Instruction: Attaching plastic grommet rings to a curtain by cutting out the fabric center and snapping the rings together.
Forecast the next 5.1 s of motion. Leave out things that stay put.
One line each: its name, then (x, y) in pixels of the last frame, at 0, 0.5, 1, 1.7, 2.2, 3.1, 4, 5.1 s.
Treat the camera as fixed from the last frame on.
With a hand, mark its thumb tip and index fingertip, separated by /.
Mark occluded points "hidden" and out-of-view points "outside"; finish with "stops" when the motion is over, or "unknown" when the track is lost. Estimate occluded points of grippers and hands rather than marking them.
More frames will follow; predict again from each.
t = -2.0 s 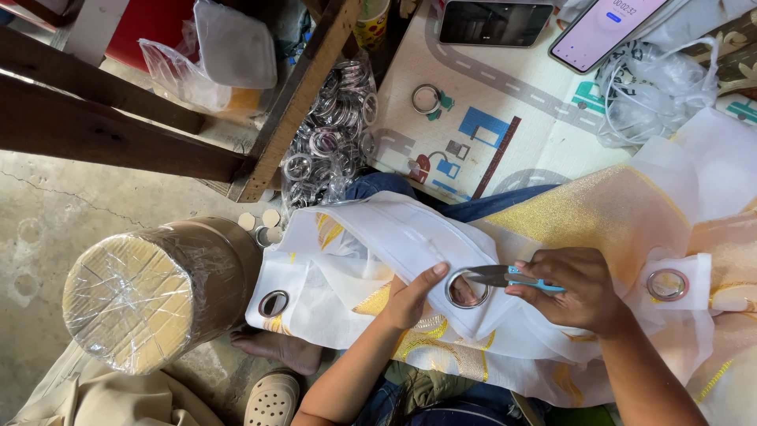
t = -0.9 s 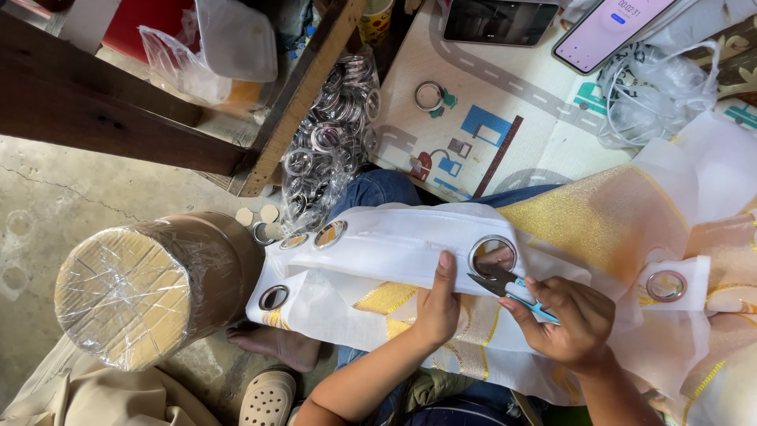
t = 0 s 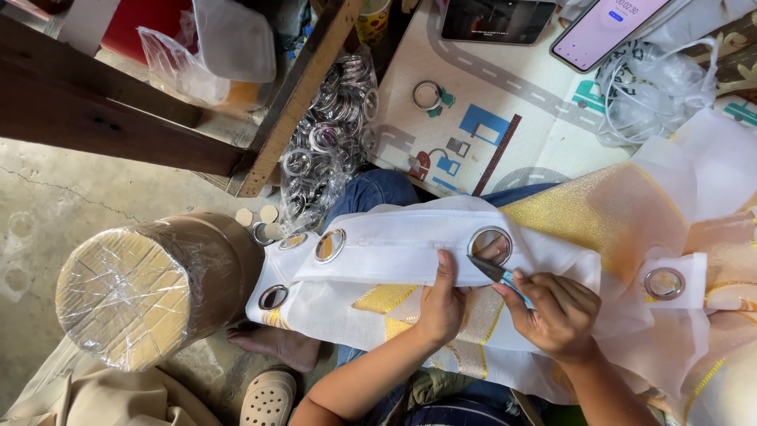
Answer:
white and gold sheer curtain: (538, 263) (527, 266) (522, 282) (513, 271) (526, 278) (572, 257) (560, 258) (554, 260)
blue thread snips: (503, 277) (546, 308) (734, 341) (712, 207) (571, 185) (474, 139) stops
left hand: (443, 251)/(483, 235) (329, 226)/(340, 204) (332, 232)/(311, 251) (349, 206)/(321, 231) (386, 247)/(385, 236) (431, 230)/(427, 240) (423, 256)/(405, 275) (419, 253)/(392, 276)
right hand: (496, 283)/(517, 281) (529, 272)/(566, 294) (642, 301)/(647, 319) (625, 208)/(677, 226) (584, 196)/(585, 178) (446, 294)/(446, 305) (441, 294)/(443, 299) (437, 296)/(445, 313)

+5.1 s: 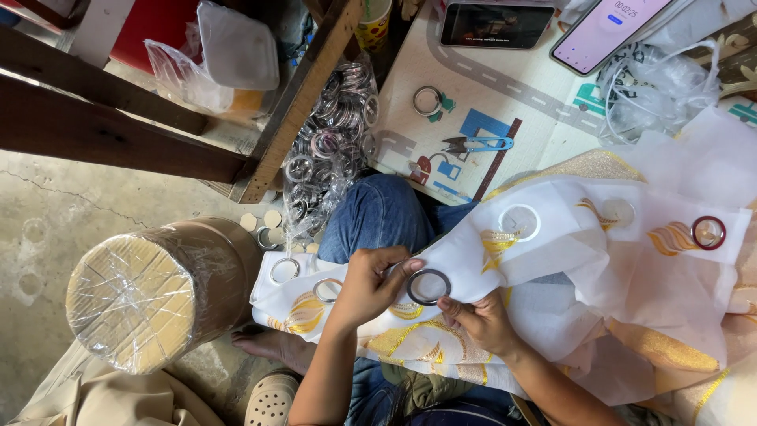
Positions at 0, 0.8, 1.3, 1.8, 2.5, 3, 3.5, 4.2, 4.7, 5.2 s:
white and gold sheer curtain: (556, 266) (573, 289) (545, 293) (530, 265) (525, 290) (512, 285) (542, 273) (562, 264) (593, 264) (597, 278)
silver grommet ring: hidden hidden hidden hidden hidden hidden hidden hidden (545, 269) (513, 289)
left hand: (421, 260)/(394, 283) (309, 396)/(298, 377) (339, 326)/(401, 283) (379, 335)/(383, 277) (393, 325)/(394, 319) (446, 275)/(450, 264) (443, 270)/(438, 270) (449, 277)/(447, 268) (476, 254)/(468, 264) (479, 263)/(476, 263)
right hand: (439, 302)/(447, 319) (453, 337)/(444, 293) (441, 325)/(441, 316) (485, 340)/(495, 343) (593, 324)/(618, 324) (450, 183)/(452, 171) (325, 187)/(327, 193) (329, 201)/(324, 201) (546, 292)/(552, 288) (530, 315)/(517, 303)

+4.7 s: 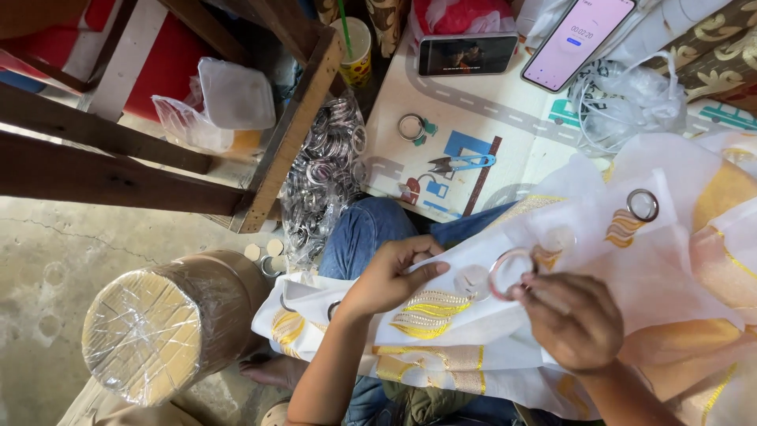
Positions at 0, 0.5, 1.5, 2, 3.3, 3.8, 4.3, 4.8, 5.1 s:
white and gold sheer curtain: (556, 266) (563, 280) (558, 291) (550, 293) (544, 290) (544, 291) (544, 286) (544, 287) (540, 275)
silver grommet ring: (512, 275) (485, 295) (488, 309) (488, 310) (479, 306) (481, 308) (472, 295) (464, 292) (488, 284)
left hand: (449, 265)/(443, 275) (454, 274)/(451, 273) (476, 306)/(473, 282) (489, 305)/(488, 296) (457, 308)/(466, 300) (466, 309)/(476, 302) (477, 288)/(466, 289) (463, 279)/(452, 274) (438, 272)/(425, 281)
right hand: (516, 296)/(519, 291) (504, 319)/(490, 309) (491, 333)/(485, 304) (490, 328)/(500, 307) (492, 303)/(519, 273) (493, 304)/(516, 279) (479, 291)/(487, 272) (466, 287)/(490, 250) (511, 277)/(536, 241)

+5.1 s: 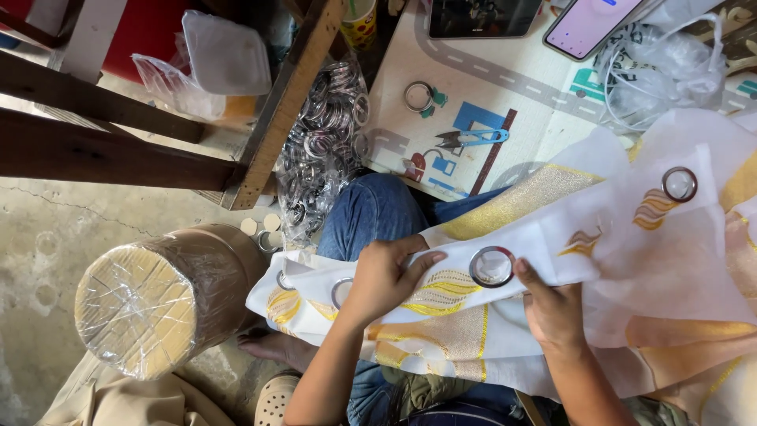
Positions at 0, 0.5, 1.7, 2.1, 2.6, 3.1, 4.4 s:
white and gold sheer curtain: (550, 260) (544, 245) (507, 264) (515, 274) (515, 267) (508, 274) (501, 267)
blue thread snips: (472, 138) (472, 138) (472, 138) (472, 138) (472, 138) (472, 138) (499, 142)
silver grommet ring: (492, 267) (514, 256) (526, 289) (514, 296) (476, 219) (416, 338) (439, 255)
left hand: (440, 255)/(426, 263) (407, 289)/(384, 291) (332, 273)/(334, 243) (349, 286)/(323, 254) (458, 335)/(474, 273) (435, 364)/(421, 371) (402, 243)/(430, 223)
right hand: (517, 260)/(546, 223) (549, 244)/(571, 218) (540, 266)/(517, 268) (510, 310)/(519, 261) (566, 284)/(548, 261) (514, 259)/(505, 204) (490, 144)/(503, 140)

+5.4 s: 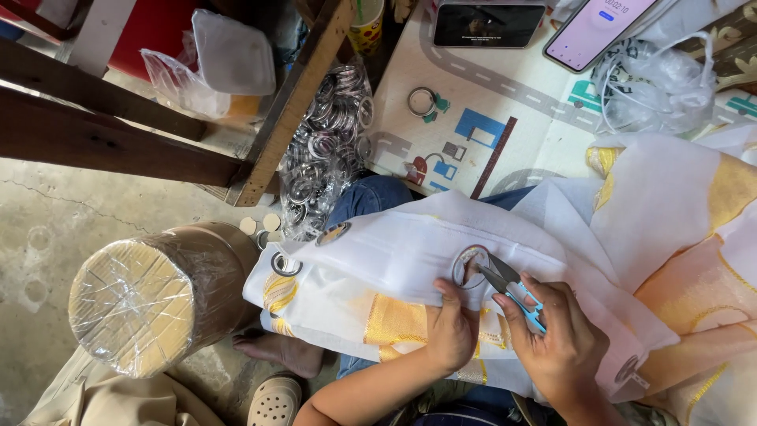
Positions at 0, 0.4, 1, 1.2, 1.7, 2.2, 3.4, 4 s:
blue thread snips: (513, 290) (502, 295) (508, 295) (514, 293) (523, 298) (520, 292) (491, 294) (472, 303)
silver grommet ring: (471, 266) (465, 281) (472, 281) (470, 288) (463, 286) (476, 289) (455, 307) (440, 318)
left hand: (437, 280)/(454, 251) (444, 318)/(476, 275) (447, 310)/(470, 274) (428, 314)/(464, 279) (423, 301)/(421, 261) (441, 297)/(445, 323) (455, 272)/(421, 309) (454, 284)/(403, 303)
right hand: (498, 296)/(525, 280) (493, 305)/(514, 288) (499, 299)/(515, 285) (502, 301)/(518, 288) (514, 306)/(535, 285) (512, 296)/(528, 281) (495, 305)/(502, 285) (475, 311)/(481, 293)

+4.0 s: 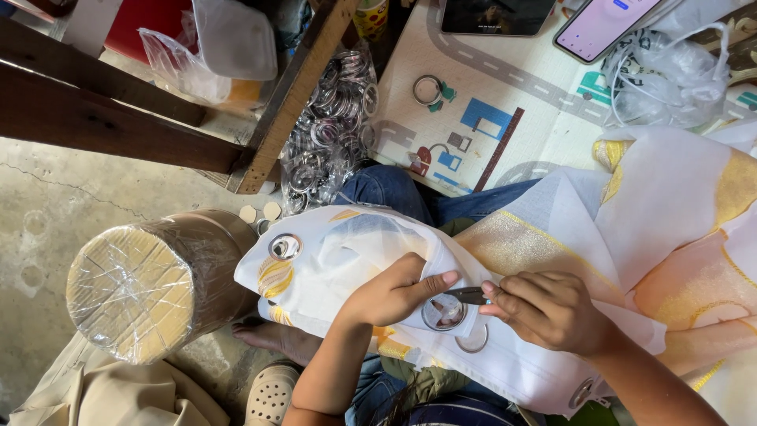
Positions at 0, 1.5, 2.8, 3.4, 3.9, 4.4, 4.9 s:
white and gold sheer curtain: (532, 254) (529, 245) (532, 241) (530, 240) (527, 240) (521, 256) (544, 249)
blue thread snips: (478, 296) (491, 279) (492, 266) (489, 262) (491, 259) (566, 283) (540, 279)
silver grommet ring: (444, 310) (459, 255) (471, 239) (472, 233) (476, 230) (482, 219) (509, 233)
left hand: (459, 276)/(406, 294) (442, 235)/(448, 256) (441, 227)/(466, 238) (439, 232)/(453, 228) (442, 231)/(457, 227) (447, 232)/(463, 217) (474, 255)/(478, 232)
right hand: (479, 303)/(485, 286) (499, 293)/(503, 275) (496, 269)/(499, 261) (493, 265)/(497, 254) (492, 262)/(501, 248) (550, 291)/(585, 278) (528, 283)/(553, 272)

